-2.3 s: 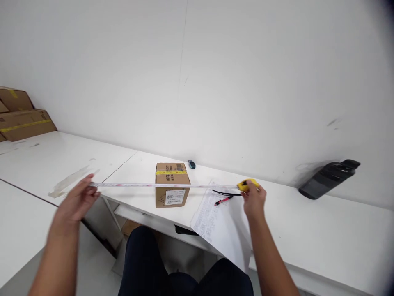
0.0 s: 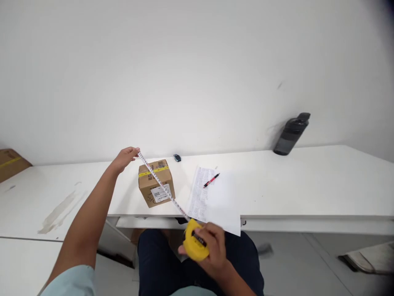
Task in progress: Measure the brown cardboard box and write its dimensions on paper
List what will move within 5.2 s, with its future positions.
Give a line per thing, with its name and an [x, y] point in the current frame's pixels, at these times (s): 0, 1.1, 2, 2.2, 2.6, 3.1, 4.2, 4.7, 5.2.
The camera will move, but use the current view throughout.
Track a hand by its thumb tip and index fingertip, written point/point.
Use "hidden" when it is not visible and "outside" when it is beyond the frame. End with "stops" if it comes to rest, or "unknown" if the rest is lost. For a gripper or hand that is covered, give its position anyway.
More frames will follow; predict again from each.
yellow tape measure: [196, 241] [178, 200] [212, 226] [200, 213] [185, 234] [263, 214] [206, 203] [223, 240] [175, 249]
small brown cardboard box: [156, 183] [156, 183] [156, 193] [164, 183] stops
left hand: [141, 150]/[139, 155] [159, 164]/[154, 171] [138, 201]/[141, 196] [144, 202]/[138, 196] [170, 219]/[164, 226] [136, 164]/[131, 171] [139, 165]/[136, 172] [202, 224]/[197, 233] [176, 231]/[178, 235]
right hand: [185, 245]/[199, 229] [180, 202]/[177, 186] [203, 227]/[206, 213] [194, 221]/[198, 209] [180, 244]/[181, 225] [261, 220]/[272, 204] [204, 209]/[209, 199] [221, 246]/[223, 234] [190, 264]/[175, 249]

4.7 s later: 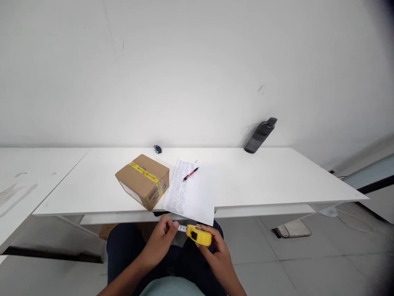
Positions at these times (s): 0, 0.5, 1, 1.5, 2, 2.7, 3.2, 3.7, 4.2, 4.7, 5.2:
yellow tape measure: [199, 235] [149, 249] [156, 243] [175, 189] [174, 189] [165, 186] [166, 187] [166, 186] [167, 187] stops
red and black pen: [191, 173] [191, 173] [184, 166] [200, 173] [199, 172] [201, 172] [201, 172] [202, 172] [203, 172] [165, 153] [162, 154]
left hand: [179, 222]/[173, 231] [151, 230]/[153, 234] [162, 241]/[165, 238] [179, 186]/[179, 188] [178, 185]/[178, 187] [166, 177]/[167, 181] [168, 178]/[168, 182] [169, 179]/[169, 183] [170, 180]/[169, 184] [172, 181]/[172, 184] [173, 183]/[173, 185]
right hand: [197, 241]/[199, 229] [165, 263]/[149, 252] [193, 171]/[191, 169] [195, 165]/[190, 172] [192, 168]/[193, 176] [194, 168]/[194, 176] [195, 168]/[194, 176] [196, 168]/[196, 177] [197, 169]/[197, 177] [160, 153]/[161, 151] [160, 155]/[158, 150]

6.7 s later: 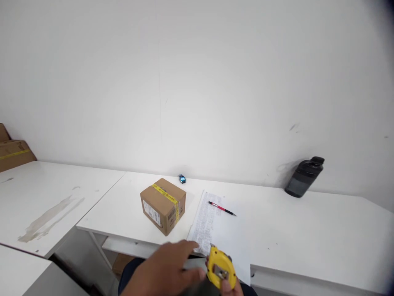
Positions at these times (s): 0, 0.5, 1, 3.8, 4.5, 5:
yellow tape measure: hidden hidden [196, 279] hidden hidden [197, 254]
small brown cardboard box: [163, 206] [169, 213] [178, 216] stops
left hand: [204, 262]/[203, 243] [168, 200]/[162, 195] [187, 265]/[174, 274] unknown

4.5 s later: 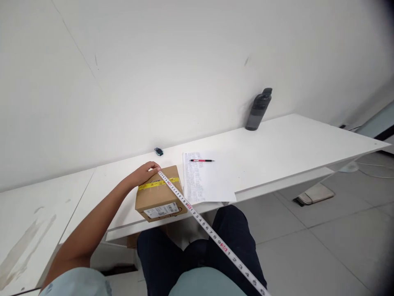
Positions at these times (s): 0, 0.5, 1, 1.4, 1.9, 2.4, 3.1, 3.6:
yellow tape measure: hidden [185, 220] [174, 225] [169, 215] [173, 221] [210, 245] [208, 223] [165, 243]
small brown cardboard box: [160, 194] [160, 194] [160, 194] [160, 194] [160, 194] [160, 194] [134, 205] [147, 207]
left hand: [155, 163]/[156, 163] [160, 174]/[161, 176] [153, 174]/[153, 177] [154, 172]/[152, 178] [141, 176]/[143, 178] [190, 226]/[188, 213] [125, 226]/[109, 212] [139, 229]/[139, 209]

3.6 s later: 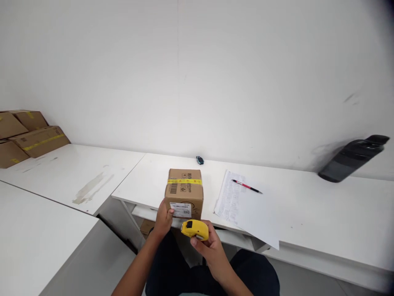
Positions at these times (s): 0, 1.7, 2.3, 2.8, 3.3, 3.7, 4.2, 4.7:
yellow tape measure: [195, 229] outside [208, 150] [198, 157] [200, 157] [202, 155] stops
small brown cardboard box: [184, 194] [186, 180] stops
right hand: [194, 237]/[197, 226] outside [212, 144]/[212, 151] [202, 154]/[201, 159] [205, 157]/[202, 158] [243, 176]/[246, 173] [251, 188]/[258, 192] unknown

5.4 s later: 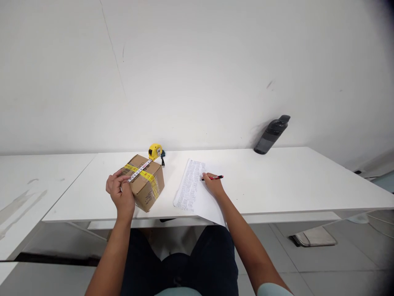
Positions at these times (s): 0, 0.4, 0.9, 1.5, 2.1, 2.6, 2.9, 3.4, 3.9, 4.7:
yellow tape measure: [155, 152] [156, 151] [156, 151] [155, 152] [155, 152] [155, 152] [154, 154] [157, 157] [178, 191] [217, 207]
small brown cardboard box: [142, 182] [142, 182] [142, 182] [142, 182] [142, 182] [142, 182] [142, 182] [142, 182] [150, 185] [152, 190]
red and black pen: [212, 178] [213, 178] [213, 177] [214, 177] [214, 177] [216, 178] [210, 178] [200, 177] stops
left hand: [126, 180]/[130, 179] [125, 180]/[132, 180] [125, 180]/[133, 181] [124, 181]/[133, 181] [123, 180]/[132, 181] [123, 181]/[132, 181] [122, 185]/[131, 183] [121, 188]/[130, 187] [146, 196]/[138, 183] [127, 159]/[125, 168]
right hand: [204, 173]/[203, 180] [204, 173]/[203, 181] [206, 173]/[205, 181] [207, 173]/[205, 181] [207, 172]/[206, 181] [209, 171]/[206, 174] [211, 176]/[212, 169] [153, 163]/[156, 150] [168, 192]/[183, 181] [206, 210]/[226, 201]

